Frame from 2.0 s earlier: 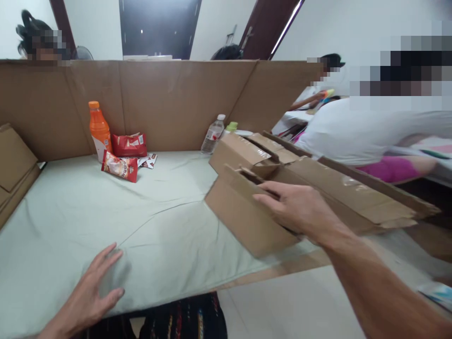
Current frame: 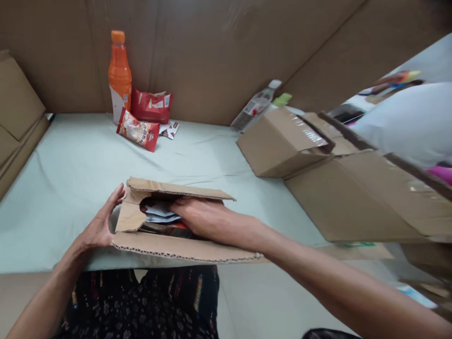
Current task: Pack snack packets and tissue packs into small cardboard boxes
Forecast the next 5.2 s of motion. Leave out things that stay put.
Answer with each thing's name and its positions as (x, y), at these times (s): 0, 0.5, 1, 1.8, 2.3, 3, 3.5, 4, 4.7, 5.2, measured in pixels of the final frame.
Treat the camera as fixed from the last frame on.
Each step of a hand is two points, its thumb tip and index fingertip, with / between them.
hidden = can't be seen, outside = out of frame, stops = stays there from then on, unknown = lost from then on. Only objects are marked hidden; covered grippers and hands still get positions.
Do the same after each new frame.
small cardboard box: (177, 222) (169, 205) (167, 203) (168, 206) (165, 205) (148, 198) (47, 133) (50, 110) stops
white and brown Super Meal packets: (161, 213) (278, 78) (156, 133) stops
beige and orange snack packets: (177, 227) (177, 227) (177, 227) (173, 195) (204, 102) (180, 132) stops
small cardboard box: (279, 142) (279, 142) (279, 142) (279, 142) (279, 142) (279, 142) (279, 142) (279, 142) (285, 137) (248, 166)
left hand: (131, 240)/(121, 184) (128, 234)/(113, 183) (127, 237)/(113, 184) (132, 233)/(117, 182) (126, 232)/(117, 187) (112, 230)/(92, 186) (58, 155)/(6, 142) (95, 162)/(79, 153) (146, 211)/(147, 191) (146, 211)/(143, 185)
right hand: (182, 215)/(168, 218) (263, 129)/(259, 132) (191, 119)/(185, 121) (191, 185)/(181, 195) (213, 108)/(207, 112) (181, 172)/(178, 170) (180, 174)/(177, 172) (179, 171)/(174, 170) (297, 132)/(322, 119) unknown

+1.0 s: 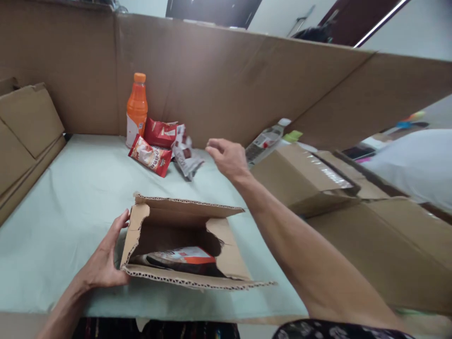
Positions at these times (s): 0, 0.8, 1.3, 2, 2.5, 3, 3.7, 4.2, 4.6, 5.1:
small cardboard box: (185, 243) (186, 249) (182, 244) (164, 235) (67, 152) (72, 131) stops
beige and orange snack packets: (180, 258) (190, 232) (221, 136) (194, 161) stops
small cardboard box: (297, 177) (297, 177) (297, 177) (297, 177) (297, 177) (297, 177) (308, 177) (275, 209) (218, 265) (207, 276)
left hand: (136, 279)/(126, 212) (142, 274)/(130, 210) (134, 269)/(129, 214) (119, 266)/(103, 211) (72, 173)/(27, 157) (107, 183)/(92, 172) (155, 243)/(157, 218) (155, 242)/(153, 211) (156, 271)/(139, 195) (144, 295)/(135, 209)
right hand: (209, 151)/(202, 152) (217, 231)/(205, 240) (231, 143)/(224, 146) (193, 201)/(190, 197) (192, 203)/(189, 199) (191, 200)/(186, 197) (321, 174)/(347, 163) unknown

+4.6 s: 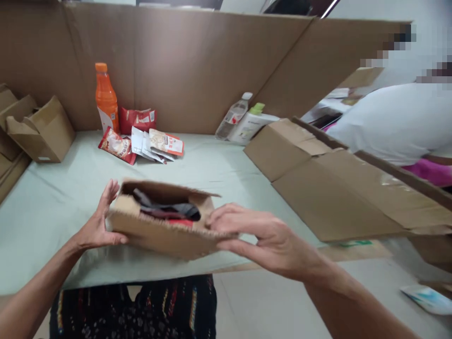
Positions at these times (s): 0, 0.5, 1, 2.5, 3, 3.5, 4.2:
small cardboard box: (164, 221) (148, 225) (160, 225) (139, 216) (140, 205) (145, 216) (153, 219)
silver-white packets: (166, 206) (166, 206) (166, 206) (190, 147) (140, 129) stops
red and gold snack bag: (173, 221) (173, 221) (173, 221) (173, 221) (173, 221) (173, 221) (143, 221)
left hand: (126, 240)/(110, 181) (117, 261)/(108, 194) (123, 262)/(115, 200) (120, 246)/(105, 196) (120, 245)/(106, 194) (124, 251)/(113, 196) (123, 247)/(111, 197)
right hand: (219, 241)/(211, 241) (187, 248)/(181, 259) (212, 224)/(211, 230) (205, 146)/(215, 158) (164, 111)/(161, 113) (165, 233)/(147, 224) (162, 220)/(157, 223)

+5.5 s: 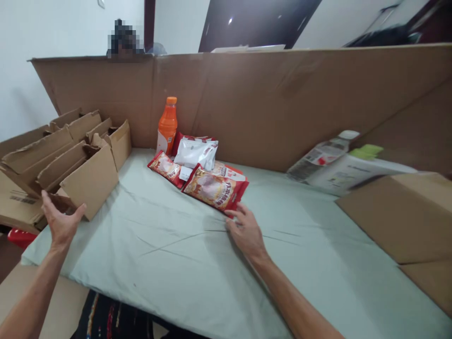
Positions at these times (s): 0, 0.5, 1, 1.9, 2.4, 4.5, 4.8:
small cardboard box: (431, 287) (431, 287) (431, 287) (299, 270) (232, 262) (122, 170) (124, 155)
clear and red rice cracker bag: hidden hidden hidden hidden (249, 270) (233, 220) (235, 221)

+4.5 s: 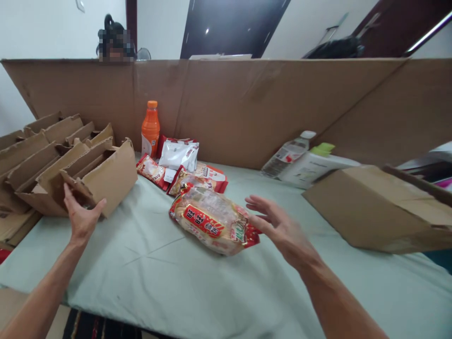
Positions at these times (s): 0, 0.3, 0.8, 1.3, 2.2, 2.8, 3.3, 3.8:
small cardboard box: (105, 176) (109, 160) (116, 151) (120, 145) stops
clear and red rice cracker bag: (213, 220) (216, 220) (215, 218) (216, 214) (257, 200) (253, 198) stops
left hand: (105, 199)/(65, 180) (114, 180)/(80, 164) (126, 180)/(105, 169) (132, 184)/(122, 172) (154, 219)/(152, 203) (156, 218)/(154, 204) stops
right hand: (245, 213)/(243, 199) (273, 236)/(251, 212) (236, 245)/(231, 221) (222, 240)/(218, 231) (251, 223)/(261, 215) (254, 223)/(255, 210) unknown

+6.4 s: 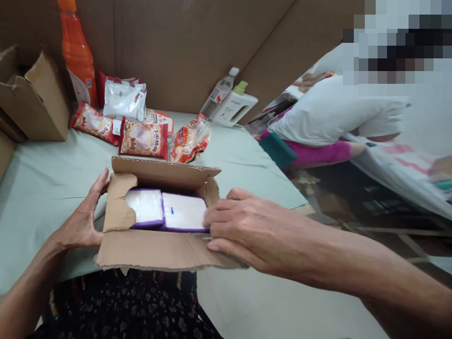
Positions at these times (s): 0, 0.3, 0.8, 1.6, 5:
small cardboard box: (164, 214) (163, 209) (152, 209) (155, 196) (151, 188)
purple and white tissue pack: (185, 213) (181, 213) (177, 208) (212, 153) (224, 147)
left hand: (120, 244)/(104, 170) (121, 244)/(104, 175) (123, 239)/(107, 178) (107, 237)/(92, 171) (105, 215)/(97, 174)

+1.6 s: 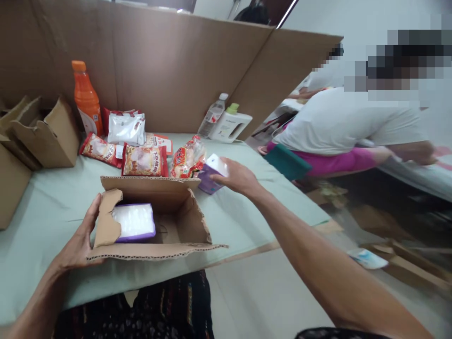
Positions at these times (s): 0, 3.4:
purple and white tissue pack: (213, 174) (222, 169)
left hand: (109, 261)/(98, 195) (110, 238)/(103, 197)
right hand: (215, 173)/(221, 162) (223, 230)/(225, 204)

